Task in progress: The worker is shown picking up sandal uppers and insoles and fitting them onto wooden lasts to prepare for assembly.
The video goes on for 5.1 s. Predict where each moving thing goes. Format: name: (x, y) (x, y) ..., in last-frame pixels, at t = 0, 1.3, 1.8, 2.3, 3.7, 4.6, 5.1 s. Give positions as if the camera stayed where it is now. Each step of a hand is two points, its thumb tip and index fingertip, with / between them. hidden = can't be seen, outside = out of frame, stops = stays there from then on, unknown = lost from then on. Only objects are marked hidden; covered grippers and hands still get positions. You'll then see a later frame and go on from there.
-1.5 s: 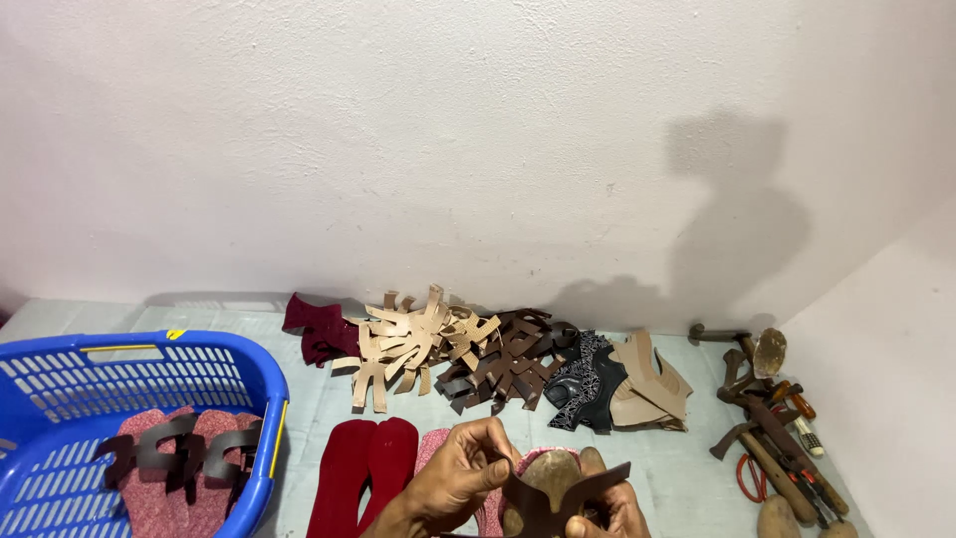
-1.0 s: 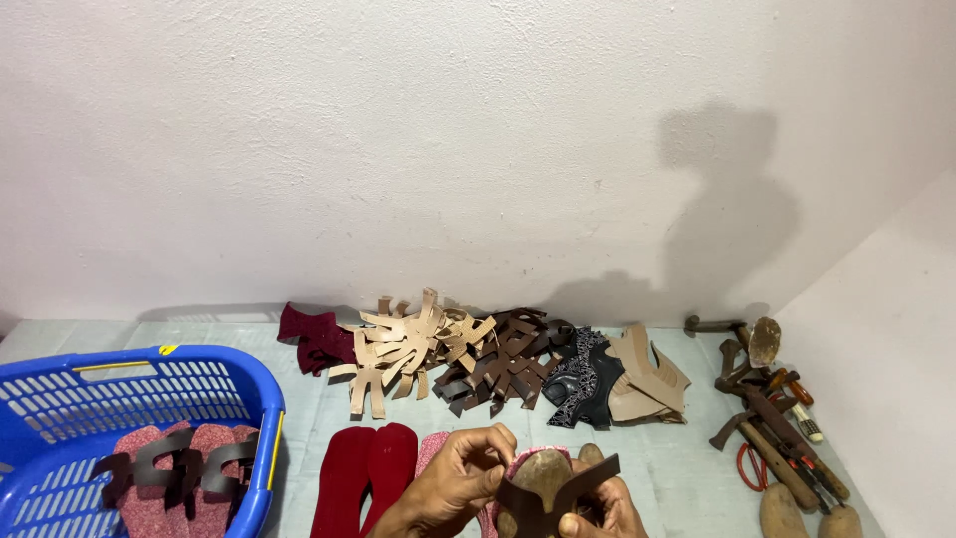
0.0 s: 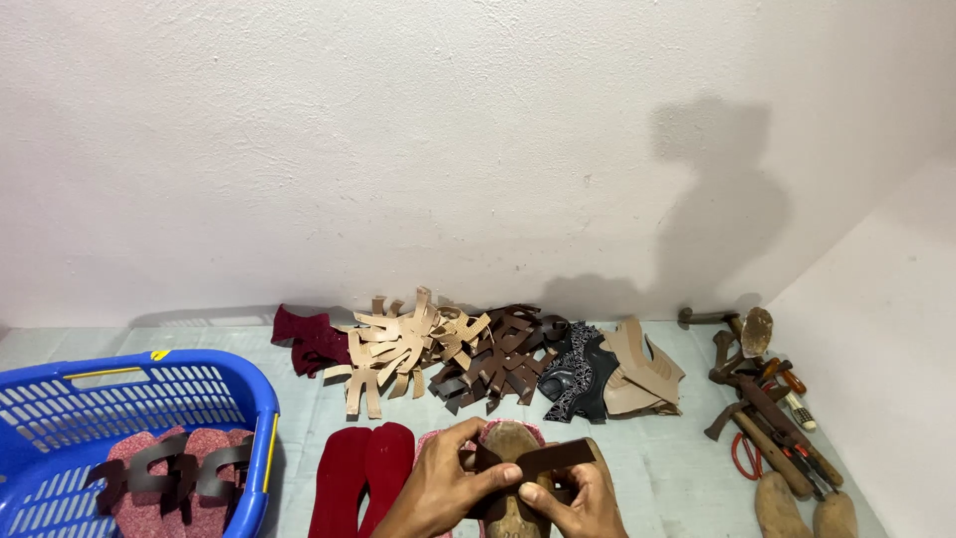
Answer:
wooden shoe last: (512, 486) (508, 495) (503, 524) (507, 520) (497, 513) (494, 521) (493, 523)
dark brown sandal upper: (515, 471) (515, 499) (546, 526) (544, 534) (484, 489) (485, 514) (480, 497)
pink patterned insole: (515, 426) (501, 456) (504, 508) (509, 504) (506, 449) (499, 482) hidden
left hand: (516, 470)/(500, 444) (501, 500)/(502, 453) (491, 533)/(500, 498) outside/(509, 498) (454, 462)/(456, 443) (452, 503)/(458, 470) (454, 475)/(459, 460)
right hand: (528, 487)/(533, 461) (568, 467)/(557, 466) (554, 491)/(557, 500) (541, 506)/(549, 505) (547, 488)/(543, 484) (550, 476)/(556, 497) (519, 496)/(525, 495)

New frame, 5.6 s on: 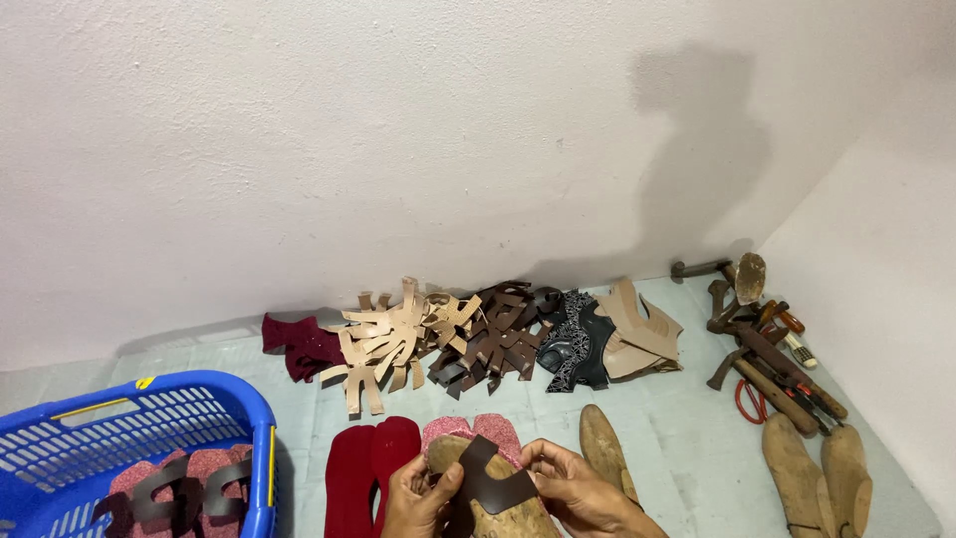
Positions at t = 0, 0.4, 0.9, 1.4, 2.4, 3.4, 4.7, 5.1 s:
wooden shoe last: (499, 508) (501, 483) (501, 489) (500, 484) (512, 392) (529, 409) (485, 478) (482, 499)
dark brown sandal upper: (484, 481) (477, 455) (478, 463) (476, 462) (461, 433) (468, 434) (424, 458) (427, 467)
left hand: (460, 461)/(464, 450) (451, 446)/(450, 432) (467, 466)/(472, 447) (469, 459)/(473, 443) (431, 407)/(438, 410) (448, 413)/(467, 404) (407, 453)/(414, 436) (411, 467)/(413, 447)
right hand: (526, 475)/(523, 464) (510, 511)/(533, 416) (507, 532)/(526, 415) (514, 534)/(526, 406) (501, 468)/(509, 475) (520, 448)/(522, 436) (590, 468)/(570, 452) (576, 487)/(550, 482)

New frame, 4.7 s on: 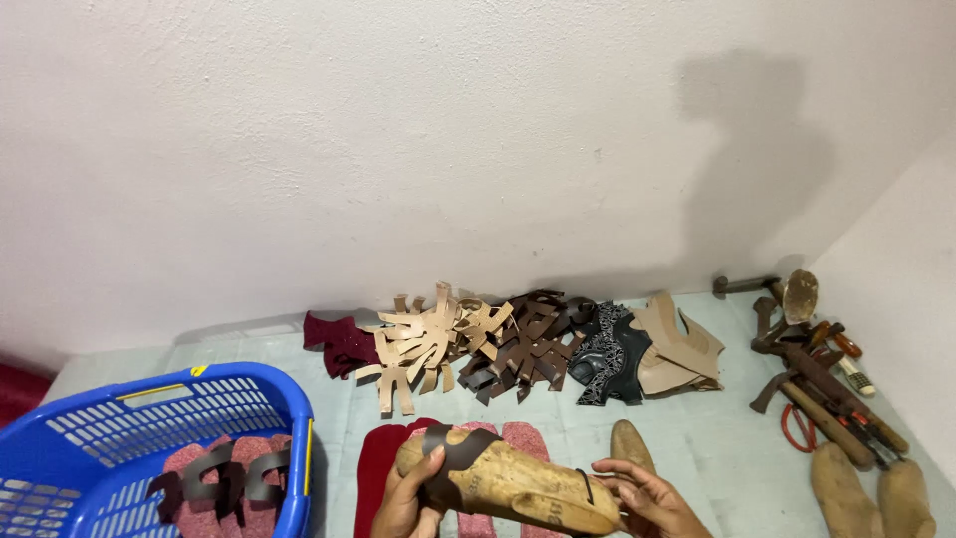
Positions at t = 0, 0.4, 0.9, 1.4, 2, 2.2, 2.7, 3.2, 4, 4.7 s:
wooden shoe last: (511, 483) (507, 503) (506, 500) (467, 479) (516, 498) (532, 509) outside outside (707, 479) (694, 471)
dark brown sandal upper: (451, 457) (454, 467) (452, 466) (414, 456) (480, 482) (492, 490) (434, 477) (478, 512) (609, 521) (629, 526)
pink patterned insole: hidden hidden hidden hidden hidden hidden (442, 493) (507, 531) (637, 535) (648, 537)
left hand: (436, 450)/(442, 435) (438, 464)/(441, 445) (438, 460)/(441, 443) (399, 452)/(400, 434) (469, 467)/(468, 455) (482, 476)/(483, 465) (423, 464)/(425, 451) (470, 496)/(473, 487) (600, 500)/(588, 486) (619, 509)/(604, 496)
right hand: (619, 483)/(598, 465) (604, 500)/(577, 493) (592, 502)/(580, 485) (619, 507)/(620, 465) outside/(549, 476) outside/(560, 483) outside/(646, 537) outside (692, 501)/(722, 481) (689, 494)/(710, 476)

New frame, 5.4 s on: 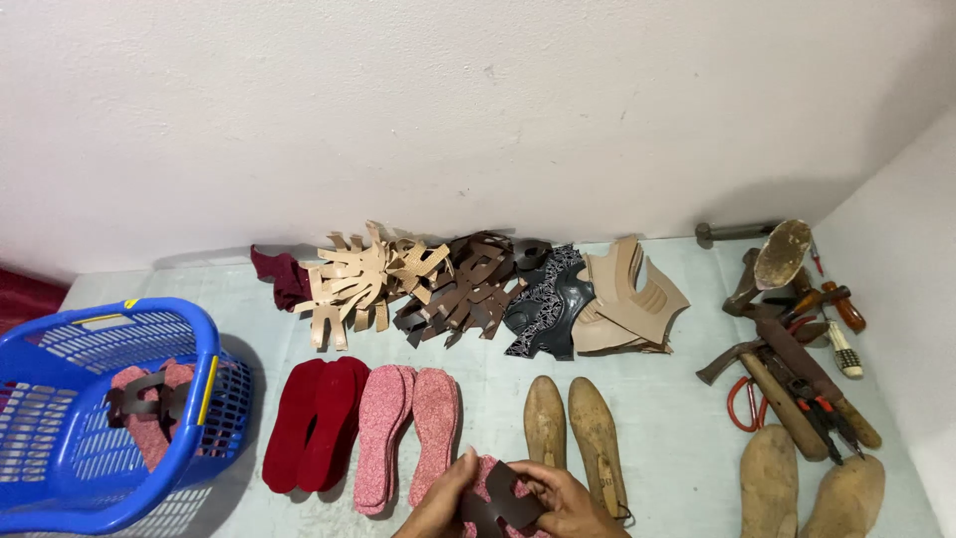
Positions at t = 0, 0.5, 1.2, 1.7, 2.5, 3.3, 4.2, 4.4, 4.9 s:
dark brown sandal upper: (499, 504) (491, 493) (446, 491) outside outside (40, 447) (154, 392) (168, 398) (173, 390)
pink patterned insole: (500, 511) (493, 504) (450, 517) outside outside (33, 487) (146, 426) (163, 429) (170, 416)
left hand: (471, 453)/(485, 464) (401, 441)/(430, 443) outside/(403, 477) outside outside outside (96, 388)/(149, 389) (127, 387)/(174, 396) (80, 407)/(129, 399)
right hand: (523, 522)/(503, 473) (518, 513)/(506, 464) (453, 513)/(461, 454) outside/(315, 527) outside (34, 471)/(26, 417) (146, 410)/(151, 366) (146, 413)/(152, 367) (114, 437)/(136, 378)

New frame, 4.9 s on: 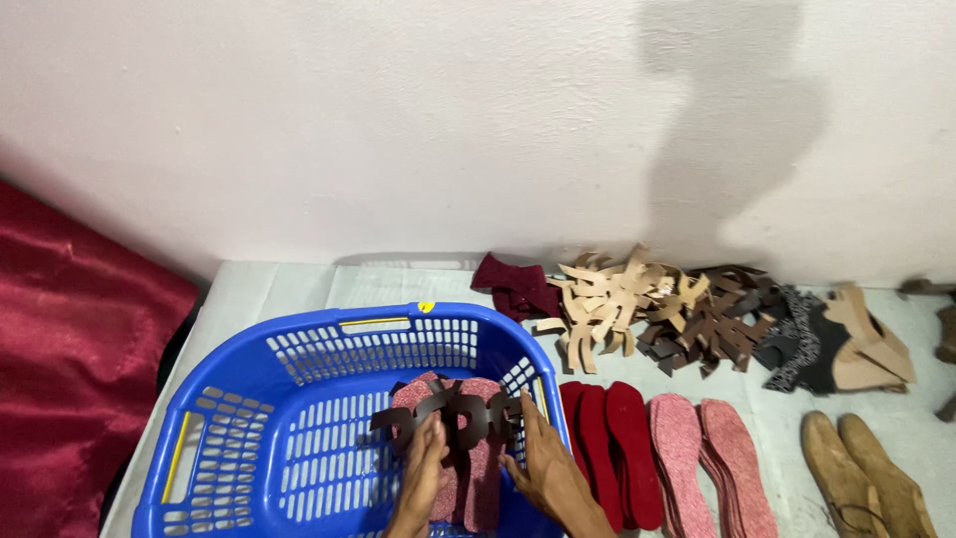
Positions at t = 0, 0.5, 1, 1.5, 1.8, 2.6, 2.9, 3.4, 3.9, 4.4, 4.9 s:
pink patterned insole: (681, 466) (681, 466) (681, 466) (681, 466) (681, 466) (672, 446) (675, 457) (686, 478) (710, 501) (741, 478) (762, 471)
wooden shoe last: (842, 478) (842, 478) (842, 478) (842, 478) (842, 478) (842, 478) (842, 478) (842, 478) (842, 478) (837, 458) (818, 466)
left hand: (436, 424)/(432, 416) (479, 483)/(501, 473) (595, 528)/(600, 520) (654, 482)/(648, 480) (681, 467)/(665, 463) (667, 471)/(653, 462) (666, 469)/(641, 449) (663, 500)/(657, 479) (703, 512)/(696, 491) (742, 482)/(712, 462) (761, 474)/(747, 465)
right hand: (505, 462)/(531, 394) (587, 526)/(622, 460) outside/(722, 535) (729, 513)/(731, 474) (709, 486)/(704, 452) (695, 478)/(681, 444) (690, 480)/(689, 442) (742, 534)/(746, 479) outside/(837, 528) (869, 515)/(875, 478) (828, 495)/(855, 458)

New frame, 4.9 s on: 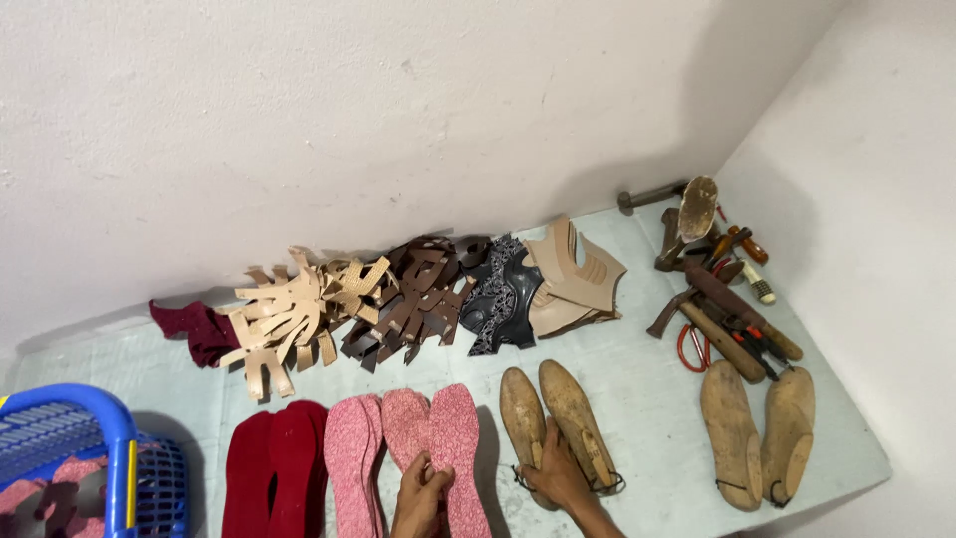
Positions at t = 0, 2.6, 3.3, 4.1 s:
pink patterned insole: (456, 465) (377, 348) (308, 332) (304, 342)
wooden shoe last: (527, 433) (418, 406) (363, 404) (357, 418)
left hand: (449, 470)/(444, 461) (417, 451)/(396, 376) (349, 440)/(267, 375) (325, 443)/(260, 379)

